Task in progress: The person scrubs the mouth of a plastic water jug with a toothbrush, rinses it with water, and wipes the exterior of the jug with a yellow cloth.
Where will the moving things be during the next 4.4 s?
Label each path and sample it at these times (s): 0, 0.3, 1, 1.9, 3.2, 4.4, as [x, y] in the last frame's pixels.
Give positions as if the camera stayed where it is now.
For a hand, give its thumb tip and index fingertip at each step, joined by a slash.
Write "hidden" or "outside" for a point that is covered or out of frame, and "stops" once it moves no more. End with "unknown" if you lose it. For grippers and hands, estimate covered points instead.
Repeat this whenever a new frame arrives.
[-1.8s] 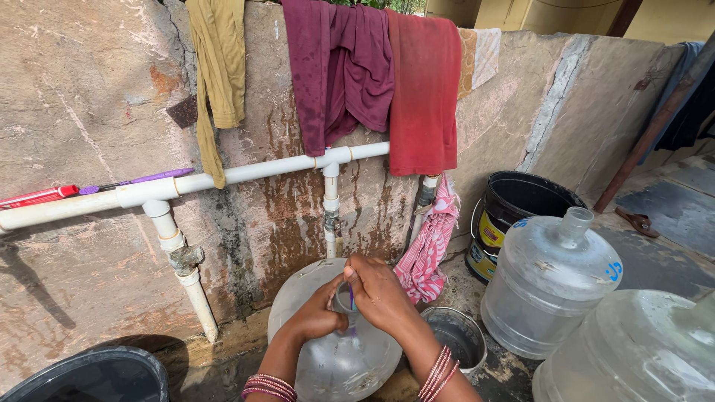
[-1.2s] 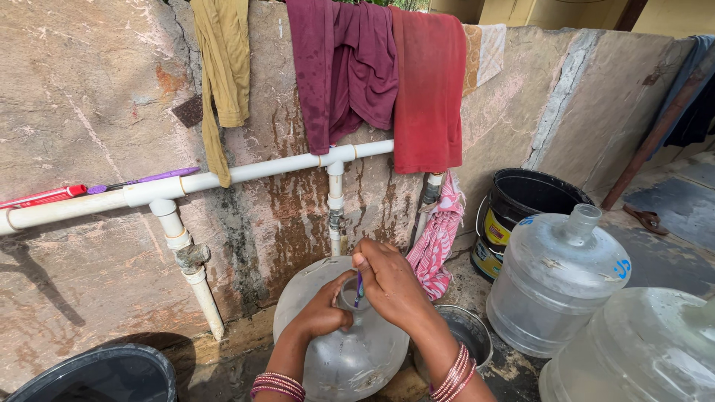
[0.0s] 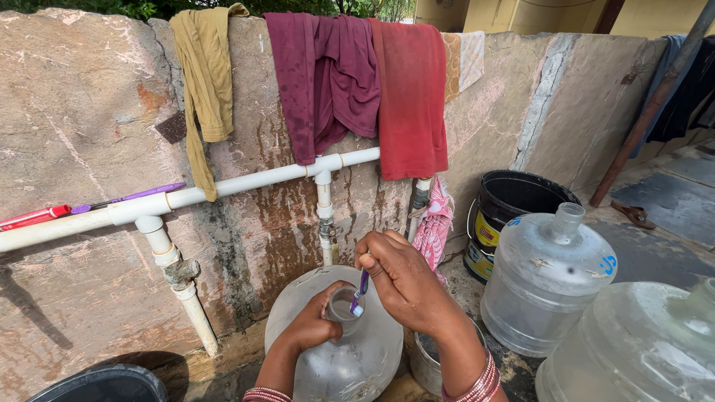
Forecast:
purple and teal toothbrush: [361, 288] [361, 288] [361, 287] [338, 305] [346, 296] [354, 292]
left hand: [335, 333]/[357, 294] [339, 334]/[353, 286] [360, 327]/[352, 278] [330, 331]/[343, 285] [333, 334]/[344, 286] [333, 333]/[348, 290]
right hand: [366, 258]/[370, 265] [338, 286]/[344, 284] [362, 260]/[365, 263] [331, 278]/[339, 280] [345, 264]/[348, 278] [353, 261]/[357, 276]

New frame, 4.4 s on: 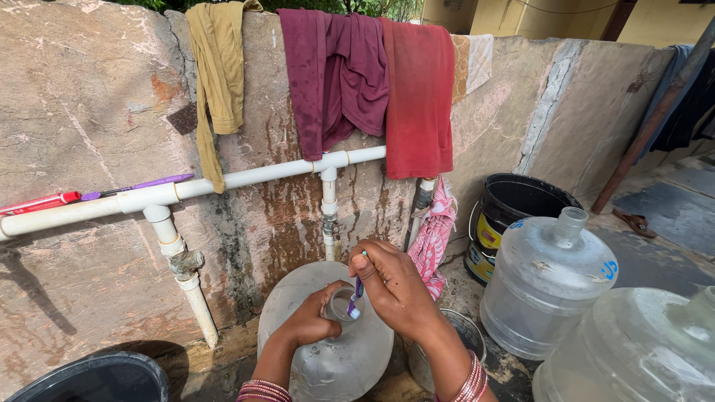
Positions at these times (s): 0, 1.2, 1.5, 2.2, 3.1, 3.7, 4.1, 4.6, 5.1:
purple and teal toothbrush: [357, 288] [363, 282] [343, 301] [348, 286] [347, 293] [345, 302] [355, 282] [359, 280] [359, 285]
left hand: [335, 331]/[350, 289] [351, 333]/[352, 288] [349, 328]/[350, 291] [345, 332]/[347, 289] [345, 330]/[347, 283] [346, 330]/[349, 285] [341, 328]/[345, 287] [341, 331]/[346, 290] [343, 334]/[348, 293]
right hand: [358, 257]/[361, 273] [371, 247]/[372, 260] [336, 274]/[341, 284] [348, 254]/[353, 267] [341, 263]/[346, 272] [331, 272]/[339, 279] [359, 263]/[357, 268] [362, 261]/[360, 266] [359, 264]/[363, 276]

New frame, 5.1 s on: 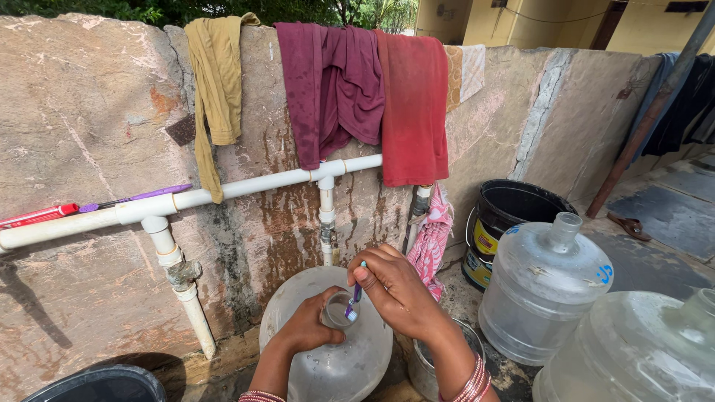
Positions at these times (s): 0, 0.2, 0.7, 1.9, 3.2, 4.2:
purple and teal toothbrush: [356, 293] [346, 301] [351, 300] [348, 312] [360, 287] [350, 299]
left hand: [342, 341]/[346, 301] [342, 339]/[345, 295] [343, 340]/[348, 294] [349, 341]/[349, 290] [336, 347]/[345, 285] [360, 336]/[343, 285]
right hand: [356, 271]/[360, 283] [340, 282]/[346, 289] [346, 284]/[350, 288] [338, 275]/[346, 290] [372, 257]/[369, 270] [350, 275]/[351, 281]

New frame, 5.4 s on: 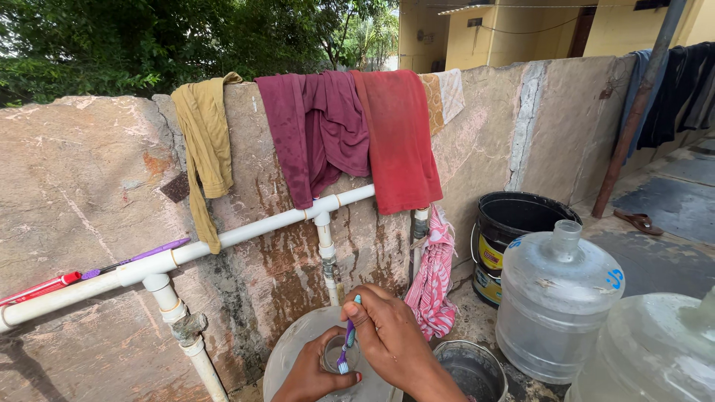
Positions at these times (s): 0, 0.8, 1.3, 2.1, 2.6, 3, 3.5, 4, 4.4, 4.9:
purple and teal toothbrush: [350, 334] [338, 354] [337, 347] [351, 334] [342, 339] [336, 350] [333, 348] [333, 346] [339, 343] [341, 343]
large translucent plastic water jug: [332, 369] [329, 369] [329, 369] [334, 376] [331, 377] [327, 381] [324, 381] [326, 381] stops
left hand: [355, 378]/[349, 337] [350, 375]/[349, 341] [352, 348]/[328, 326] [363, 375]/[353, 339] [357, 372]/[350, 328] [353, 370]/[350, 331] [351, 371]/[347, 327] [351, 371]/[347, 335] [351, 378]/[351, 333] [353, 379]/[351, 328]
right hand: [350, 308]/[354, 319] [325, 329]/[338, 337] [329, 324]/[335, 329] [351, 304]/[358, 312] [340, 314]/[344, 320] [327, 324]/[333, 332] [328, 322]/[331, 329] [326, 324]/[333, 329] [331, 314]/[338, 319] [335, 314]/[343, 322]

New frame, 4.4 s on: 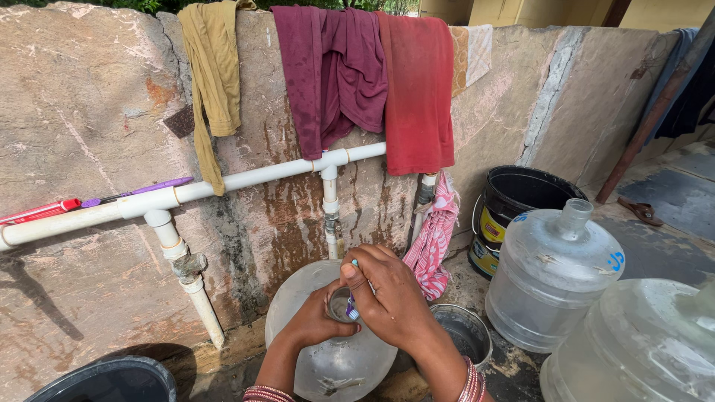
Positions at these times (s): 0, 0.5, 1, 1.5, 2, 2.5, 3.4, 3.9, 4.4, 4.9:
purple and teal toothbrush: [352, 297] [353, 298] [349, 305] [346, 300] [347, 303] [344, 303] [358, 290] [359, 290] [359, 290] [368, 300]
large translucent plastic water jug: [332, 332] [333, 334] [334, 334] [331, 330] [335, 330] [330, 329] [338, 331] [337, 329] [342, 328] [348, 331]
left hand: [355, 330]/[357, 289] [357, 332]/[357, 284] [355, 336]/[358, 292] [356, 318]/[345, 280] [354, 332]/[353, 280] [346, 331]/[345, 285] [350, 340]/[355, 292] [349, 334]/[350, 297] [358, 331]/[354, 285] [378, 333]/[360, 287]
right hand: [347, 268]/[351, 273] [349, 269]/[356, 277] [339, 275]/[348, 284] [339, 279]/[346, 289] [340, 277]/[348, 289] [337, 276]/[345, 286] [356, 262]/[362, 275] [343, 294]/[343, 287] [368, 258]/[366, 276] [360, 269]/[367, 284]

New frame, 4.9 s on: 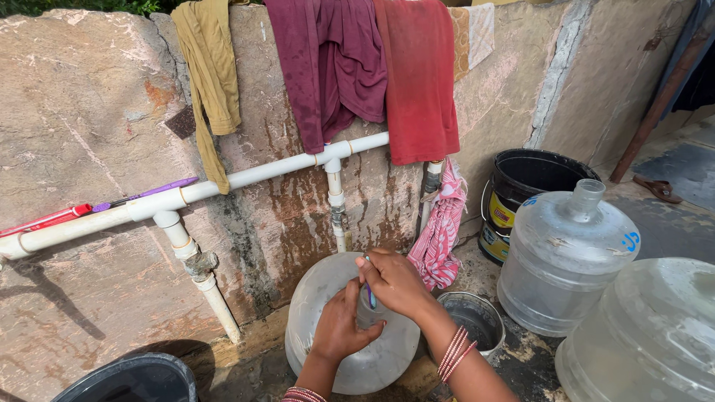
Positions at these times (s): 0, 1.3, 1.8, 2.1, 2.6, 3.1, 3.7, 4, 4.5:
purple and teal toothbrush: [370, 291] [358, 279] [355, 290] [361, 274] [362, 277] [368, 274] [361, 280] [358, 284] [356, 296]
large translucent plastic water jug: [352, 323] [349, 311] [343, 327] [342, 327] [345, 326] [343, 327] [345, 326] [342, 323] [335, 325]
left hand: [382, 324]/[362, 278] [373, 302]/[349, 269] [362, 327]/[356, 272] [356, 327]/[354, 281] [359, 327]/[357, 282] [359, 327]/[359, 281] [360, 324]/[359, 279] [370, 308]/[347, 267] [364, 324]/[354, 270]
right hand: [360, 261]/[368, 276] [355, 250]/[360, 262] [353, 257]/[358, 271] [370, 240]/[370, 256] [362, 248]/[369, 263] [374, 244]/[374, 260] [357, 255]/[363, 263] [350, 258]/[359, 269] [346, 267]/[353, 278]

